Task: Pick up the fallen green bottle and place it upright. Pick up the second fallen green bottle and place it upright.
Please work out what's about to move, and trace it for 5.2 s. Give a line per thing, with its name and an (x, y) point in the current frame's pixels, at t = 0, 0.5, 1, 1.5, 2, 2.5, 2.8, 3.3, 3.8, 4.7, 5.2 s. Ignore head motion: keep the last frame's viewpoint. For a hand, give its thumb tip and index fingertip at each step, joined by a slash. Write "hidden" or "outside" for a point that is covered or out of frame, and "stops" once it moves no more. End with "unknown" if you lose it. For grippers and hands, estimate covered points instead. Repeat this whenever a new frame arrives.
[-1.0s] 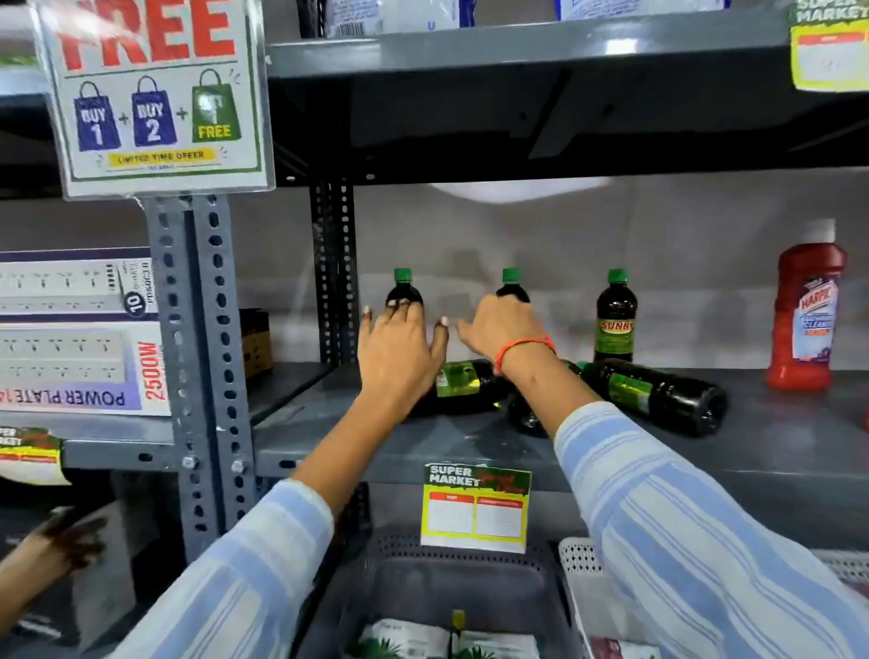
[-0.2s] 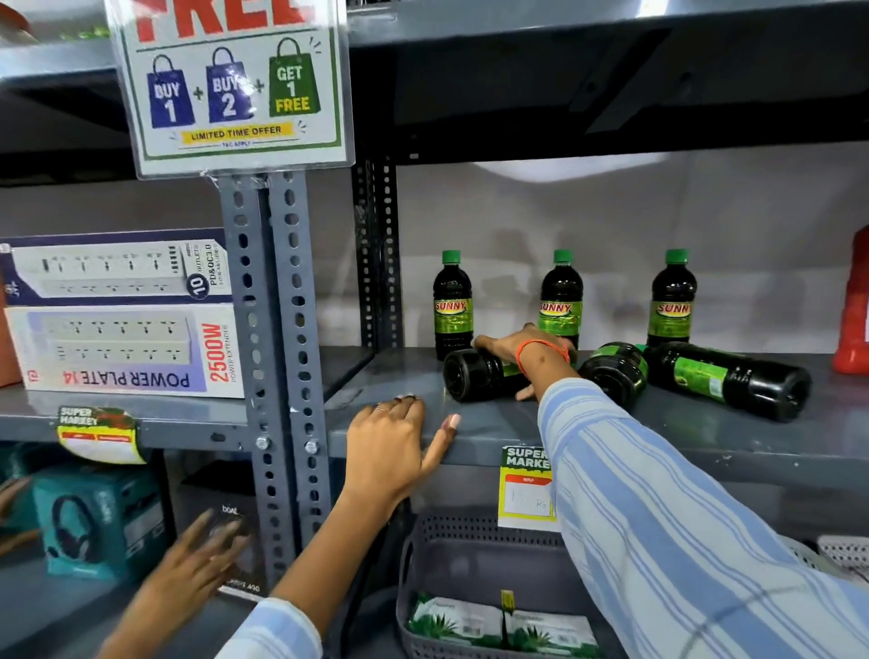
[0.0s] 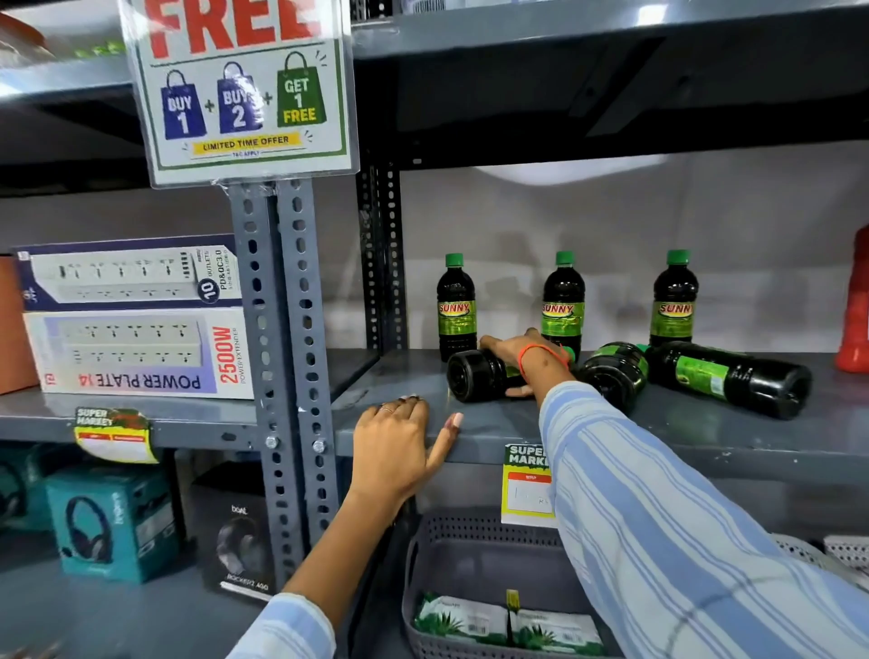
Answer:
dark Sunny bottle with green cap and label: (492, 374) (455, 326) (452, 329) (443, 330) (430, 334) stops
dark Sunny bottle with green cap and label: (614, 374) (614, 374) (614, 374) (614, 374) (614, 374) (614, 374) (619, 382) (604, 329) (598, 331) (588, 331) (578, 336)
left hand: (452, 412)/(417, 433) (445, 406)/(415, 427) (434, 412)/(414, 419) (433, 412)/(416, 415) (427, 412)/(407, 388) (553, 409)/(515, 424) (597, 414)/(546, 430) (583, 415)/(540, 425) (579, 419)/(538, 426) (574, 420)/(537, 426) (654, 416)/(614, 374)
right hand: (472, 338)/(517, 345) (433, 345)/(436, 289) (418, 365)/(483, 299) (420, 376)/(449, 339) (414, 387)/(428, 354) (581, 350)/(616, 353) (573, 359)/(589, 373) (567, 356)/(620, 286) (560, 361)/(612, 318) (567, 377)/(578, 350) (636, 345)/(647, 331)

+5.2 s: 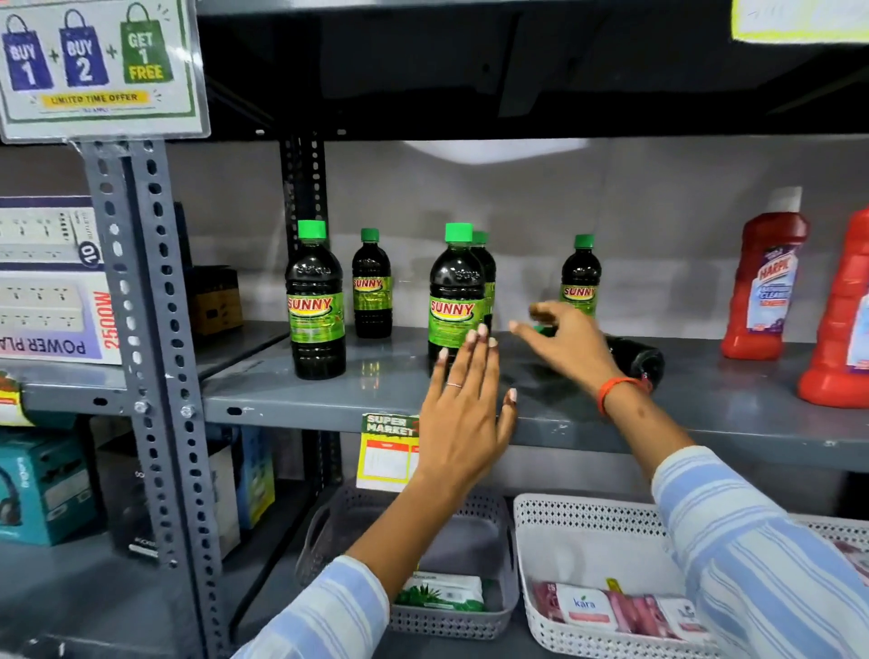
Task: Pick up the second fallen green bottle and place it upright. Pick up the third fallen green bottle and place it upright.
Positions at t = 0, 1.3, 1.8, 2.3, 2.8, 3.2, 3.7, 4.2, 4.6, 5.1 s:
dark Sunny bottle with green cap and label: (456, 308) (456, 308) (456, 308) (456, 308) (456, 308) (456, 308) (456, 308) (477, 314) stops
dark Sunny bottle with green cap and label: (622, 359) (595, 317) (595, 319) (596, 321) (620, 322) stops
left hand: (507, 390)/(484, 351) (572, 392)/(530, 409) (571, 393)/(529, 416) (590, 372)/(586, 349) (617, 371)/(607, 350) (607, 368)/(598, 352) (541, 308)/(497, 262) (463, 354)/(463, 330) (465, 354)/(458, 329) (445, 329)/(424, 292)
right hand: (510, 324)/(529, 311) (565, 354)/(593, 334) (577, 364)/(584, 340) (608, 375)/(593, 349) (626, 373)/(611, 349) (619, 372)/(607, 344) (572, 329)/(608, 274) (461, 357)/(471, 330) (464, 359)/(471, 335) (470, 329)/(511, 289)

